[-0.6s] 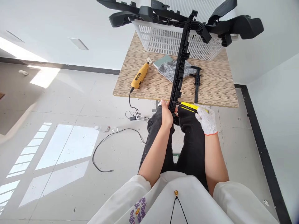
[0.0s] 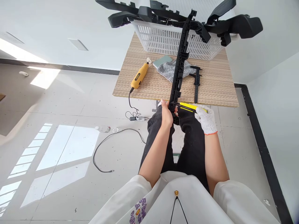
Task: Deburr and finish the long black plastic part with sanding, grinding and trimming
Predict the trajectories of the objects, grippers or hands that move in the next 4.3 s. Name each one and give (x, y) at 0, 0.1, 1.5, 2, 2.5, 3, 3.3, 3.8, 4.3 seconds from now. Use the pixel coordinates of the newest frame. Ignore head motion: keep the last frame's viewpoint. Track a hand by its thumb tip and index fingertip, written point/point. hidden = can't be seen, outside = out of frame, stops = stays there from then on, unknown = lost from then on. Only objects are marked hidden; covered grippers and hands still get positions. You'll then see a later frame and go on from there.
long black plastic part: (179, 65) (179, 65) (179, 68) (180, 70) stops
yellow and black utility knife: (189, 108) (190, 106) (192, 106) (192, 104) (193, 102) (194, 102) (193, 95) (193, 99) (194, 99)
left hand: (160, 97)/(175, 105) (160, 97)/(175, 105) (170, 96)/(180, 106) (177, 97)/(183, 108) (166, 96)/(180, 109) (164, 97)/(179, 109) (164, 97)/(179, 109) (165, 97)/(180, 109) (167, 97)/(180, 109)

